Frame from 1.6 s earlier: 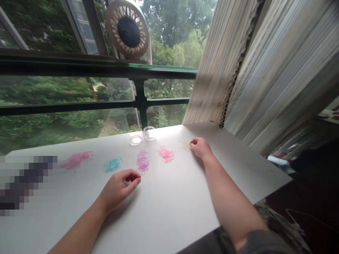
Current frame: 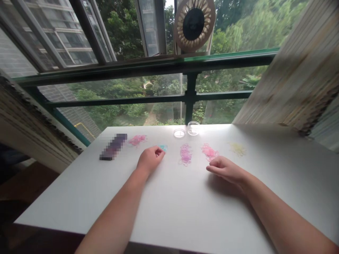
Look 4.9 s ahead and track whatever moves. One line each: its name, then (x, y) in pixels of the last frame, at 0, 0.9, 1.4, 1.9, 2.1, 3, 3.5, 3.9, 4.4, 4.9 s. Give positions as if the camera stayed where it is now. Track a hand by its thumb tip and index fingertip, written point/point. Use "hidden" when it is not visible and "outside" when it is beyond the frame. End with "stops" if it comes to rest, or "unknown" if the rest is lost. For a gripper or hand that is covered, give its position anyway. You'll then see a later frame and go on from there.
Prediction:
left hand: (163, 153)/(162, 154) (137, 148)/(137, 147) (133, 147)/(134, 146) (135, 146)/(136, 146) (138, 147)/(137, 146) (140, 145)/(139, 143) (139, 145)/(139, 144) (138, 143)/(138, 144) (134, 141)/(134, 140) (135, 142)/(134, 142)

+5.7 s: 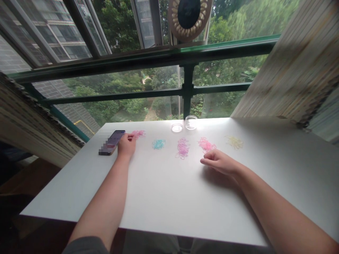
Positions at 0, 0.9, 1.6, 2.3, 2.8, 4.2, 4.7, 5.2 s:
small yellow rubber band: hidden hidden hidden (137, 142) (136, 143) (189, 163) stops
right hand: (200, 161)/(213, 165) (200, 162)/(214, 165) (200, 163)/(214, 165) (200, 162)/(213, 165) (200, 162)/(214, 165) (192, 166)/(194, 167) stops

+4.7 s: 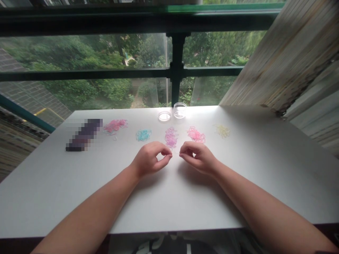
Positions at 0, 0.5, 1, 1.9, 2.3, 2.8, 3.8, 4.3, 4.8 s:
small yellow rubber band: (176, 155) (177, 156) (177, 154) (222, 130) (223, 129) hidden hidden hidden hidden
left hand: (170, 156)/(171, 157) (173, 157)/(173, 156) (173, 155)/(173, 156) (165, 150)/(165, 152) (164, 149)/(163, 150) (157, 145)/(157, 146) (118, 139)/(116, 139) (118, 138)/(119, 139) (120, 135)/(120, 136)
right hand: (182, 156)/(182, 157) (181, 156)/(181, 158) (181, 156)/(181, 157) (225, 131)/(222, 132) (226, 130)/(222, 130) (223, 125)/(219, 125) (184, 151)/(187, 156) (184, 149)/(187, 154) (184, 146)/(187, 151)

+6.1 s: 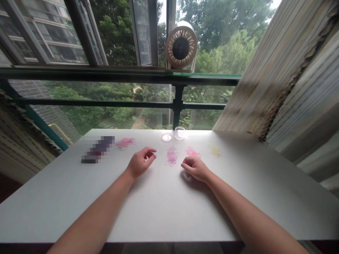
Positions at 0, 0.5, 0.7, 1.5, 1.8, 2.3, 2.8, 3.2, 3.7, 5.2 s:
small yellow rubber band: (156, 155) (175, 165) (176, 166) (176, 165) (176, 166) (176, 166) (176, 166) (177, 166) (175, 167) (220, 151)
left hand: (155, 156)/(155, 153) (174, 167)/(173, 168) (174, 169)/(174, 170) (174, 168)/(173, 168) (174, 169)/(174, 169) (173, 169)/(173, 170) (173, 170)/(174, 171) stops
right hand: (182, 166)/(184, 169) (175, 166)/(175, 166) (176, 169)/(177, 171) (179, 170)/(180, 171) (179, 171)/(179, 172) (180, 170)/(180, 172) (180, 171)/(180, 171) (180, 170)/(180, 171) (181, 170)/(181, 173) (222, 152)/(220, 153)

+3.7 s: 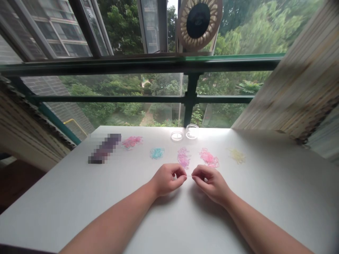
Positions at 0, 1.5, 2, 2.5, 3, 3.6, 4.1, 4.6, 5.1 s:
small yellow rubber band: (189, 176) (243, 156) (240, 156) (241, 157) (241, 157) (239, 157) (237, 155) stops
right hand: (195, 178)/(195, 181) (246, 157)/(243, 157) (244, 158)/(240, 157) (244, 159)/(240, 158) (245, 158)/(241, 158) (242, 158)/(243, 159) (241, 157)/(239, 156) (240, 156)/(236, 156) (242, 157)/(235, 153)

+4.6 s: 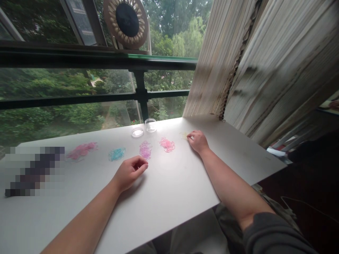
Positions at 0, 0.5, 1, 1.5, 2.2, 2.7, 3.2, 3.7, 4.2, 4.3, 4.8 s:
small yellow rubber band: hidden hidden hidden hidden hidden hidden hidden (85, 165) (84, 161) (97, 158) (148, 162)
left hand: (147, 166)/(147, 167) (147, 166)/(147, 167) (147, 166)/(146, 167) (146, 165)/(145, 166) (135, 160)/(135, 160) (70, 169)/(72, 168) (81, 166)/(82, 163) (84, 165)/(84, 165) (86, 161)/(88, 162) (96, 157)/(98, 159) (147, 162)/(146, 163)
right hand: (189, 137)/(186, 138) (190, 138)/(186, 136) (190, 138)/(187, 138) (196, 139)/(188, 135) (192, 134)/(195, 141) (173, 151)/(175, 157) (166, 162)/(172, 166) (165, 163)/(170, 167) (165, 163)/(169, 167) (164, 164)/(168, 168) (150, 165)/(151, 161)

